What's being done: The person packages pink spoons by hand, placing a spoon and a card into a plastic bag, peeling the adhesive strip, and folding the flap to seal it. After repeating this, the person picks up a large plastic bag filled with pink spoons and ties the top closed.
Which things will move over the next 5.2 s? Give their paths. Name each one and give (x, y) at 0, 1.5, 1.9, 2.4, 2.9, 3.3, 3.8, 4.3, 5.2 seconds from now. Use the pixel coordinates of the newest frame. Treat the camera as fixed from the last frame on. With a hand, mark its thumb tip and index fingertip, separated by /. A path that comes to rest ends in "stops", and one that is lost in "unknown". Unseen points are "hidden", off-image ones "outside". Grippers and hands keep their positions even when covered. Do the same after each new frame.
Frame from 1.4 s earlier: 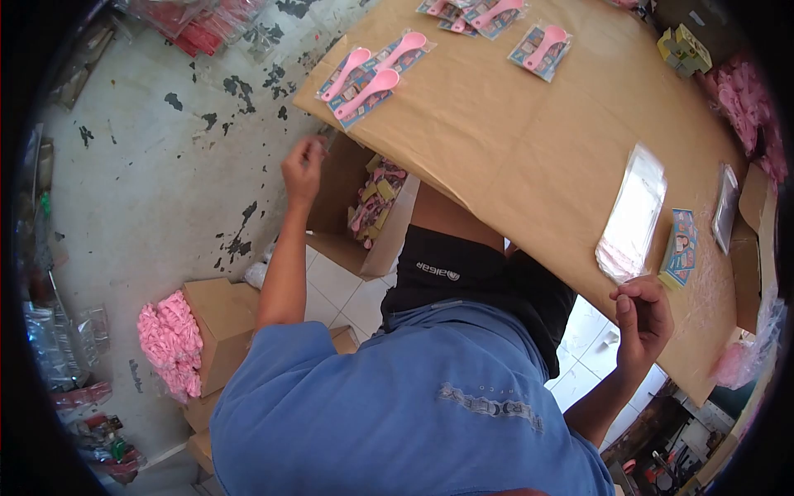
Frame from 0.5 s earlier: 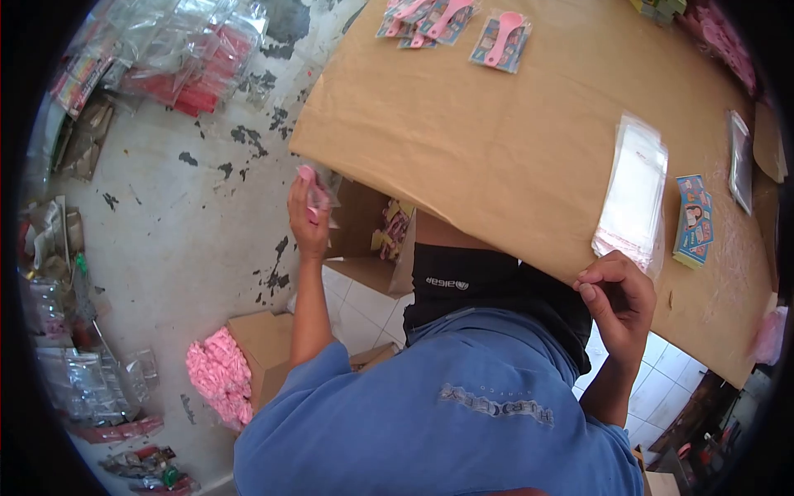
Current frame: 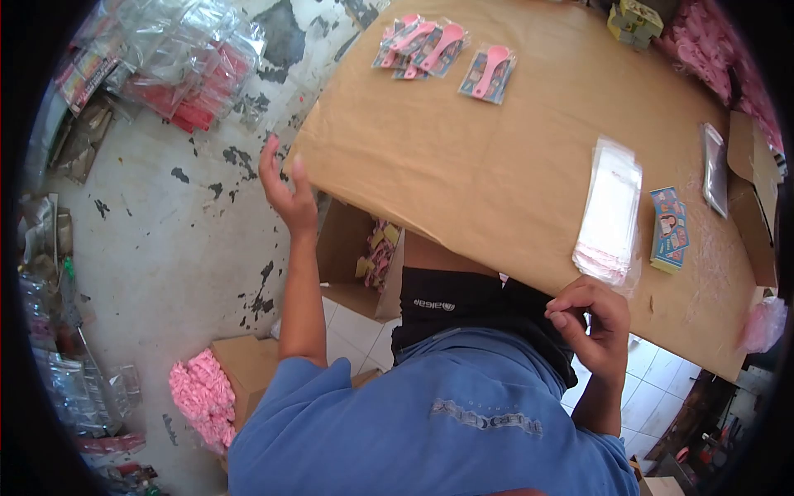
pile of packaged pink spoons: (419, 47) (327, 213) hidden hidden hidden hidden hidden hidden hidden
packaged pink spoon with card: (489, 73) (489, 73) (489, 73) (489, 73) (489, 73) (489, 73) (489, 73) (500, 68) (301, 232)
left hand: (297, 159)/(276, 141) (327, 229)/(305, 192) (360, 254)/(344, 237) (425, 267)/(421, 253) (416, 287)/(416, 279) (286, 170)/(297, 176) (303, 127)/(311, 142) (504, 88)/(507, 47) (309, 230)/(295, 213)
right hand: (553, 315)/(554, 306) (515, 343)/(513, 335) (519, 345)/(519, 339) (517, 337)/(517, 330) (506, 327)/(503, 318) (516, 330)/(514, 317) (577, 283)/(577, 276) (572, 275)/(572, 270) (590, 291)/(590, 287)

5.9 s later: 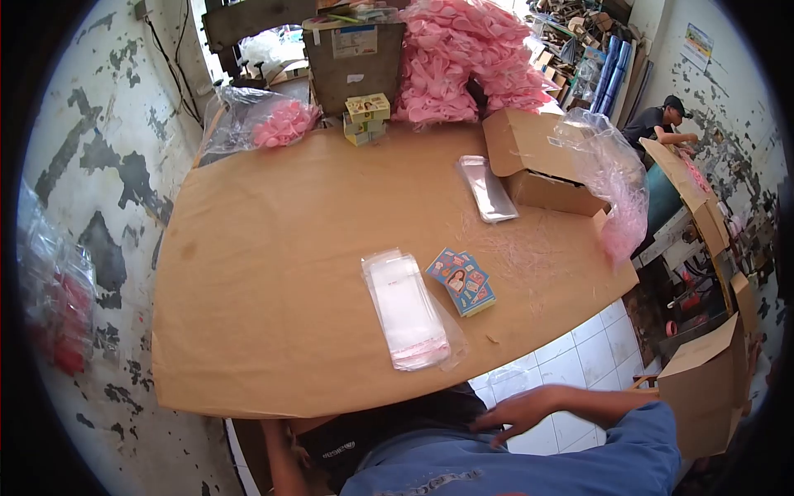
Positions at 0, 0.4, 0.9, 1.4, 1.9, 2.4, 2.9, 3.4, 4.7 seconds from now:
large plastic bag of pink spoons: (459, 21) (459, 21) (458, 14) (457, 11) outside (286, 51) (224, 256) (225, 246) (182, 280)
left hand: (272, 393)/(263, 385) (302, 400)/(283, 388) (315, 395)/(285, 383) (313, 390)/(280, 377) (313, 395)/(277, 379) (281, 483)/(280, 441) (205, 275)/(144, 215) (183, 219)/(179, 202) (94, 203)/(102, 223)
right hand: (492, 447)/(472, 428) (517, 83)/(506, 74) (475, 32)/outside (477, 23)/(477, 1) outside (327, 46)/(329, 14) (266, 267)/(244, 193) (249, 234)/(227, 173) (298, 258)/(286, 225)

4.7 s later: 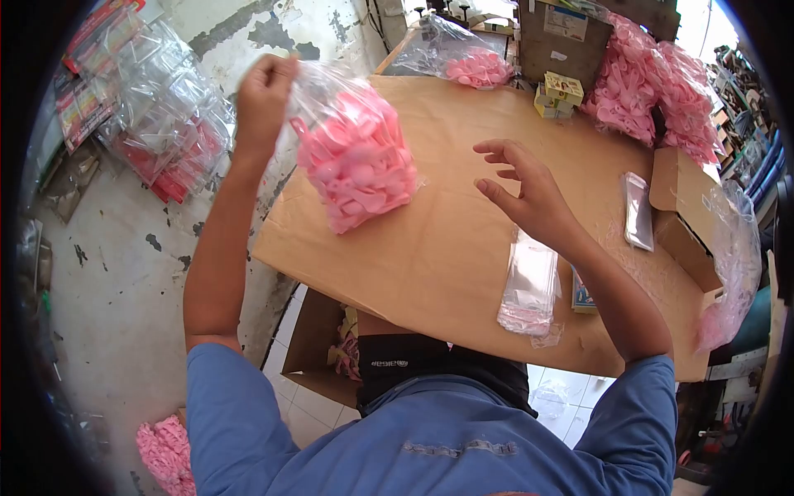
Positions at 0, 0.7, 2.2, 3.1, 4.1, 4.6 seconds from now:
large plastic bag of pink spoons: (354, 155) (389, 185) (450, 222) (482, 228) (483, 231) (495, 232)
left hand: (292, 58)/(294, 77) (328, 80)/(327, 102) (422, 202)/(415, 168) (474, 168)/(474, 155) (501, 175)/(506, 167) (499, 178)/(497, 162)
right hand: (482, 182)/(483, 151) (454, 164)/(482, 58) (485, 206)/(488, 194) (534, 180)/(536, 163) (518, 181)/(528, 165) (536, 179)/(536, 165)

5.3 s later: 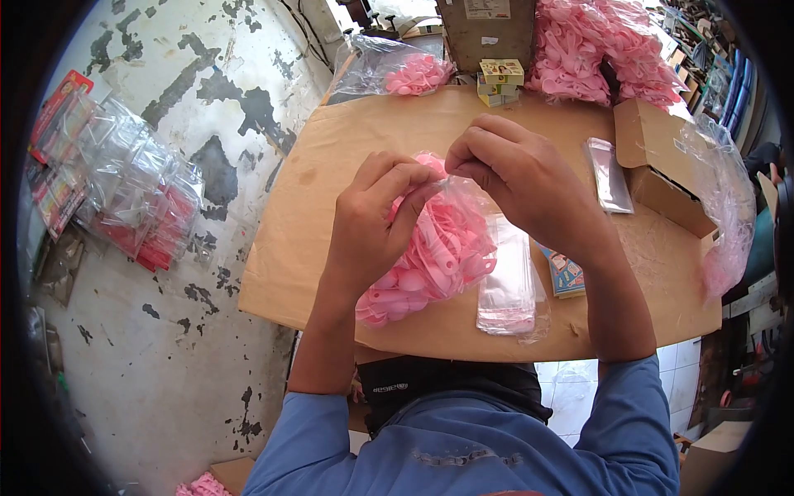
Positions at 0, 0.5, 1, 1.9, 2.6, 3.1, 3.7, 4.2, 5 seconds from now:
left hand: (432, 188)/(431, 176) (435, 185)/(430, 181) (442, 183)/(438, 176) (416, 168)/(410, 164) (441, 174)/(437, 167) (442, 175)/(437, 166) (439, 172)/(436, 162) (436, 169)/(432, 165) (449, 179)/(451, 170)
right hand: (464, 169)/(466, 160) (466, 175)/(464, 164) (468, 188)/(471, 172) (487, 187)/(490, 168) (477, 178)/(481, 167) (474, 181)/(484, 165) (458, 169)/(471, 161) (448, 164)/(459, 156) (493, 182)/(497, 177)

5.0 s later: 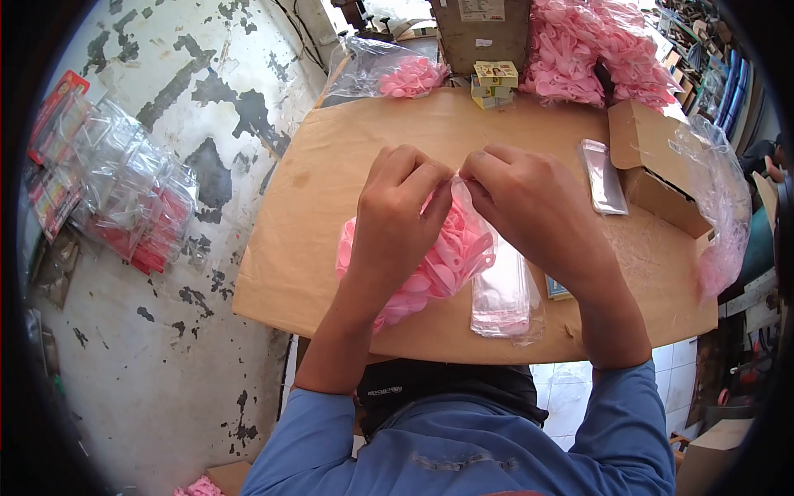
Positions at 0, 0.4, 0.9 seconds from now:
right hand: (486, 184)/(490, 179) (466, 178)/(475, 170) (451, 172)/(465, 166)

